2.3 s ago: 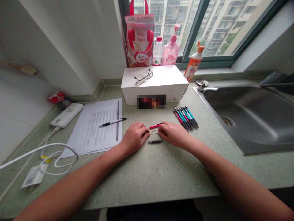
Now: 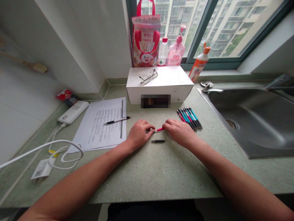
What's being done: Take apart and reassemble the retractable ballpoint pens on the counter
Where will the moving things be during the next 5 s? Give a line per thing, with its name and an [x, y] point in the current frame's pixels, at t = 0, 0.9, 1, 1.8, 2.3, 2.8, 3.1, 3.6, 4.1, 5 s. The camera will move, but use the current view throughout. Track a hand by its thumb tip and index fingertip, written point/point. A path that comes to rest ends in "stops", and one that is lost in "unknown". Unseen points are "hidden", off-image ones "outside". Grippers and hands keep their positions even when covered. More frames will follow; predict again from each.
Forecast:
red pen barrel: [160, 130] [165, 121] [166, 121] [164, 119] [163, 121] [167, 119] [166, 121] hidden hidden [159, 128]
thin ink refill: [159, 132] [161, 134] [161, 134] [154, 120] [154, 121] [161, 112] [159, 115] [156, 120] [157, 122] hidden
black pen grip section: [158, 141] [158, 141] [158, 141] [158, 141] [158, 141] [158, 141] [159, 140] [145, 120] [148, 122] [153, 127]
left hand: [154, 130]/[155, 130] [156, 134]/[154, 132] [155, 135]/[154, 134] [145, 122]/[145, 123] [145, 122]/[146, 123] [156, 133]/[154, 125] [158, 141]/[157, 139] [145, 121]/[144, 119] [147, 123]/[148, 122] [153, 128]/[152, 127]
right hand: [168, 128]/[165, 129] [166, 124]/[163, 120] [167, 123]/[163, 118] [167, 121]/[165, 119] [166, 122]/[164, 121] [168, 122]/[163, 115] [167, 122]/[161, 115] [168, 125]/[159, 119] [170, 125]/[159, 121] [160, 129]/[158, 128]

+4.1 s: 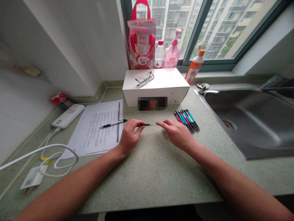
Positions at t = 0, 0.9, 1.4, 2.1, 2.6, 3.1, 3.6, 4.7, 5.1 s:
black pen grip section: [145, 125] [150, 130] [150, 130] [149, 130] [149, 129] [150, 129] [150, 130] [148, 128] [147, 128]
left hand: [144, 126]/[145, 125] [150, 131]/[149, 130] [148, 130]/[148, 130] [149, 131]/[148, 129] [148, 130]/[147, 126] [148, 130]/[148, 125] [147, 130]/[147, 126] [146, 130]/[147, 127] [146, 130]/[146, 128]
right hand: [168, 127]/[157, 123] [157, 132]/[155, 131] [158, 131]/[155, 130] [157, 131]/[155, 130] [158, 131]/[155, 130] [157, 131]/[155, 130] [157, 131]/[155, 131] [161, 124]/[159, 121] [159, 125]/[161, 118]

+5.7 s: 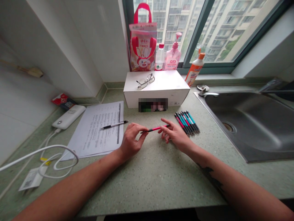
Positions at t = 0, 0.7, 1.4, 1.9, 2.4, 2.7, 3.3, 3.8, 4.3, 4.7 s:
red pen barrel: [158, 128] [159, 129] [172, 120] [177, 121] [177, 122] [180, 124] stops
black pen grip section: [148, 131] [149, 133] [174, 134] hidden hidden hidden [188, 135] stops
white pen barrel with black clicker: [119, 124] [119, 124] [119, 124] [119, 124] [124, 122] [124, 121] [155, 137] [155, 131] [156, 129] [157, 132]
black pen grip section: [107, 128] [107, 128] [107, 128] [107, 128] hidden hidden hidden [144, 132] stops
left hand: [147, 132]/[148, 131] [149, 134]/[150, 134] [150, 135]/[151, 132] [146, 133]/[148, 130] [123, 122]/[124, 120] [121, 122]/[123, 123] [151, 140]/[154, 138] [148, 134]/[148, 130] [146, 131]/[147, 131] [148, 133]/[148, 132]
right hand: [159, 126]/[161, 118] [160, 127]/[162, 115] [170, 123]/[170, 118] [178, 124]/[178, 122] [179, 124]/[178, 123] [175, 125]/[175, 122] [154, 138]/[154, 138] [159, 132]/[157, 132] [160, 130]/[158, 127] [158, 134]/[157, 131]

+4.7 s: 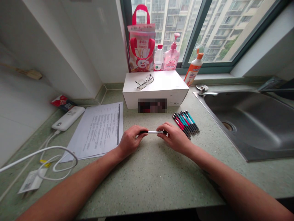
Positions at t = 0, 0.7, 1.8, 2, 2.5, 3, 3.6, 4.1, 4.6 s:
white pen barrel with black clicker: [156, 132] [157, 133] [158, 133] [158, 133] [160, 130] [166, 123] [158, 135] [153, 132] [150, 137]
black pen grip section: [144, 132] [145, 133] [146, 133] [146, 134] [145, 132] [139, 126] [141, 130] [139, 127] [140, 127]
thin ink refill: hidden hidden hidden hidden [152, 131] [147, 121] [150, 129] [148, 125] [148, 125]
left hand: [147, 133]/[148, 132] [148, 134]/[149, 133] [148, 135]/[150, 134] [147, 135]/[150, 133] [146, 133]/[148, 132] [140, 127]/[142, 125] [143, 131]/[145, 130] [141, 128]/[143, 128] [141, 128]/[143, 127]
right hand: [157, 134]/[156, 132] [157, 135]/[156, 133] [157, 135]/[155, 134] [156, 135]/[155, 133] [160, 131]/[158, 131] [165, 124]/[163, 122] [161, 133]/[158, 134] [155, 134]/[153, 131] [148, 143]/[147, 136]

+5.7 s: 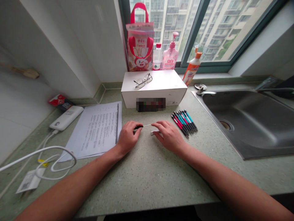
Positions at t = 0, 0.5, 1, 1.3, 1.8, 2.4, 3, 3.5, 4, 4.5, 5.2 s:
black pen grip section: [138, 128] [141, 128] [140, 128] [142, 130] [145, 134] [148, 136] [151, 136] stops
thin ink refill: [147, 125] [152, 127] [154, 131] [154, 137] [154, 143] stops
left hand: [141, 128]/[142, 127] [143, 130]/[145, 128] [142, 129]/[143, 127] [147, 139]/[152, 140] [146, 135]/[148, 134] [150, 139]/[151, 135] [150, 138]/[149, 137] [149, 137]/[148, 137] [149, 137]/[148, 139] [148, 136]/[148, 137] [147, 135]/[149, 135]
right hand: [154, 132]/[151, 125] [159, 127]/[157, 128] [162, 127]/[157, 128] [160, 132]/[156, 134] [160, 138]/[161, 138] [153, 138]/[154, 138] [154, 135]/[157, 139] [155, 133]/[158, 138] [155, 134]/[158, 139] [154, 135]/[157, 137] [153, 135]/[155, 136]

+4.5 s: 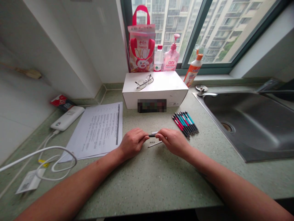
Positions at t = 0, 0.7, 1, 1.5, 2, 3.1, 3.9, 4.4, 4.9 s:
black pen grip section: [152, 136] [152, 135] [151, 135] [153, 145] [153, 149] [155, 136] [152, 137] [152, 136] [155, 136]
right hand: [155, 136]/[158, 138] [154, 136]/[156, 137] [154, 137]/[153, 135] [155, 147]/[152, 145] [156, 150]/[154, 148] [155, 137]/[156, 136] [155, 137]/[153, 137] [154, 138]/[153, 137] [154, 139]/[153, 133]

